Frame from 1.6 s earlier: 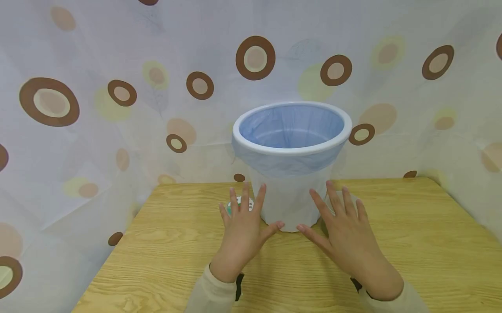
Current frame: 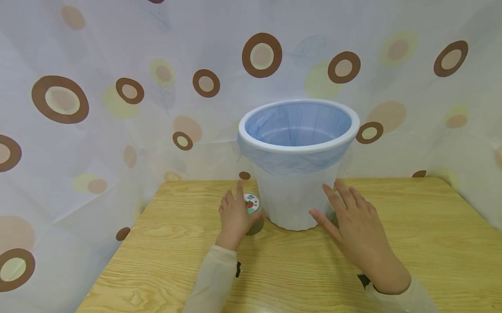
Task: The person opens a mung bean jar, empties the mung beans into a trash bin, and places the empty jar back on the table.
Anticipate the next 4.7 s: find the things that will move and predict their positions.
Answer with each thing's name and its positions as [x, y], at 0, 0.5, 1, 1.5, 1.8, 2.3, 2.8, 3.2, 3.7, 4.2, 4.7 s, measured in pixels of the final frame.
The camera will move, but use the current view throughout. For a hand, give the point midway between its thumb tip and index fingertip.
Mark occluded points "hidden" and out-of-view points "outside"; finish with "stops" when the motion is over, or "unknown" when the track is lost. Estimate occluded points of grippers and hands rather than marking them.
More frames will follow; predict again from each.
clear plastic jar of mung beans: [253, 219] [253, 219] [253, 219] [253, 219] [253, 219] [253, 219] [252, 219] [252, 221] [257, 223] [264, 225] [270, 227]
round jar lid with persimmon picture: [248, 203] [248, 203] [248, 203] [248, 203] [248, 203] [248, 203] [249, 206] [251, 207] [255, 209] [263, 208] [270, 208]
left hand: [259, 195] [256, 200] [255, 202] [254, 203] [254, 203] [254, 203] [255, 209] [257, 210] [261, 210] [269, 211] [277, 209]

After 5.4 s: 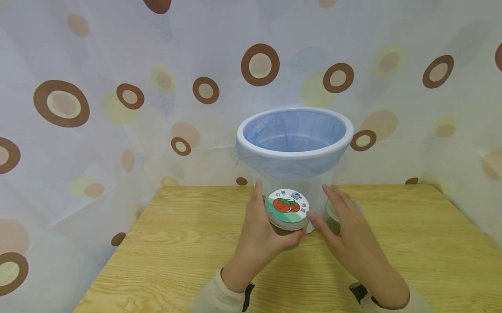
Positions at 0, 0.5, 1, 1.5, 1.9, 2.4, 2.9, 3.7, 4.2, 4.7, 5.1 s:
clear plastic jar of mung beans: [284, 224] [297, 226] [304, 230] [309, 230] [309, 230] [310, 230] [310, 231] [310, 231] [311, 234] [316, 238] [322, 245]
round jar lid with persimmon picture: [287, 207] [303, 209] [311, 214] [315, 211] [314, 212] [315, 212] [314, 212] [315, 213] [316, 214] [321, 216] [325, 218]
left hand: [287, 202] [296, 208] [302, 212] [314, 219] [315, 220] [317, 221] [316, 220] [318, 222] [319, 225] [327, 232] [330, 234]
right hand: [319, 200] [308, 207] [310, 206] [315, 205] [314, 206] [315, 207] [314, 207] [313, 209] [314, 209] [319, 210] [324, 213]

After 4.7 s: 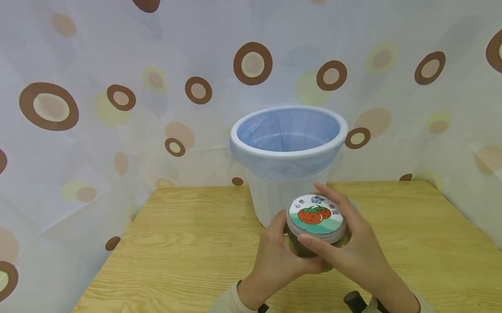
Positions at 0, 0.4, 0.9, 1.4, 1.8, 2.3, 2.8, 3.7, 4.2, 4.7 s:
clear plastic jar of mung beans: [311, 238] [317, 245] [320, 246] [300, 229] [304, 230] [306, 232] [306, 234] [302, 231] stops
round jar lid with persimmon picture: [315, 216] [319, 218] [322, 218] [306, 208] [313, 214] [317, 217] [320, 219] [316, 215] stops
left hand: [322, 231] [325, 233] [326, 233] [309, 218] [313, 221] [313, 223] [316, 227] [312, 222] [313, 223] [313, 227]
right hand: [313, 210] [318, 212] [324, 207] [319, 205] [312, 209] stops

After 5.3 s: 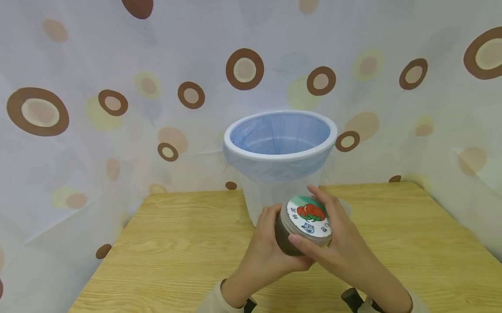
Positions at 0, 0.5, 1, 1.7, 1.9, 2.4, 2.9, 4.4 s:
clear plastic jar of mung beans: [296, 235] [298, 237] [291, 226] [293, 232] [293, 232] [293, 237] [290, 232] [295, 227]
round jar lid with persimmon picture: [309, 217] [309, 219] [304, 212] [306, 216] [307, 217] [308, 222] [300, 214] [326, 207]
left hand: [307, 229] [306, 230] [301, 219] [302, 226] [303, 228] [305, 232] [300, 225] [303, 225]
right hand: [305, 208] [304, 212] [305, 203] [301, 208] [301, 208] [302, 215] [305, 208] [319, 195]

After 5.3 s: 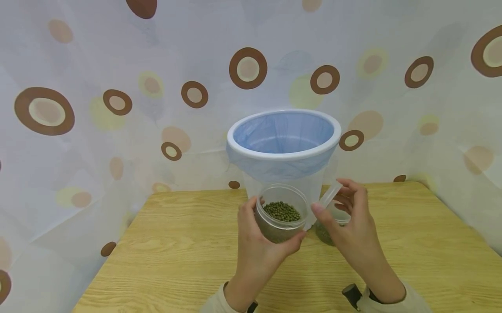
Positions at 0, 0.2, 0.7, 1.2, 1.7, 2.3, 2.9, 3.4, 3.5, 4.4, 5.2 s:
clear plastic jar of mung beans: [280, 216] [276, 214] [271, 210] [268, 209] [268, 209] [269, 209] [268, 208] [267, 207] [266, 207] [262, 205] [257, 203]
round jar lid with persimmon picture: [329, 197] [328, 198] [317, 212] [309, 219] [301, 241] [293, 256] [294, 257] [292, 258] [291, 258] [271, 259] hidden
left hand: [288, 212] [286, 211] [279, 208] [277, 207] [277, 206] [278, 206] [276, 205] [275, 204] [275, 204] [271, 203] [266, 201]
right hand: [329, 191] [328, 191] [318, 205] [310, 212] [301, 237] [293, 253] [290, 248] [287, 247] [285, 247] [270, 247] unknown

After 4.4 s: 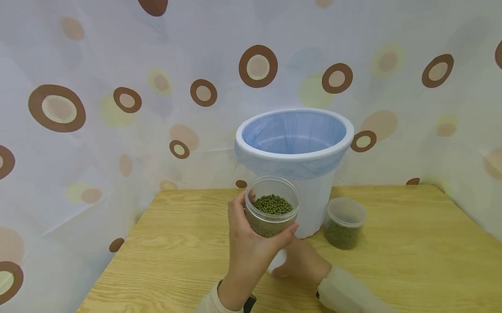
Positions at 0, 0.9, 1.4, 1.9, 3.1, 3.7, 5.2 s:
clear plastic jar of mung beans: [271, 207] [266, 205] [261, 202] [260, 201] [261, 203] [263, 203] [259, 201]
round jar lid with persimmon picture: [278, 262] hidden hidden hidden [269, 254] stops
left hand: [280, 205] [275, 203] [271, 201] [270, 201] [272, 201] [274, 202] [269, 199]

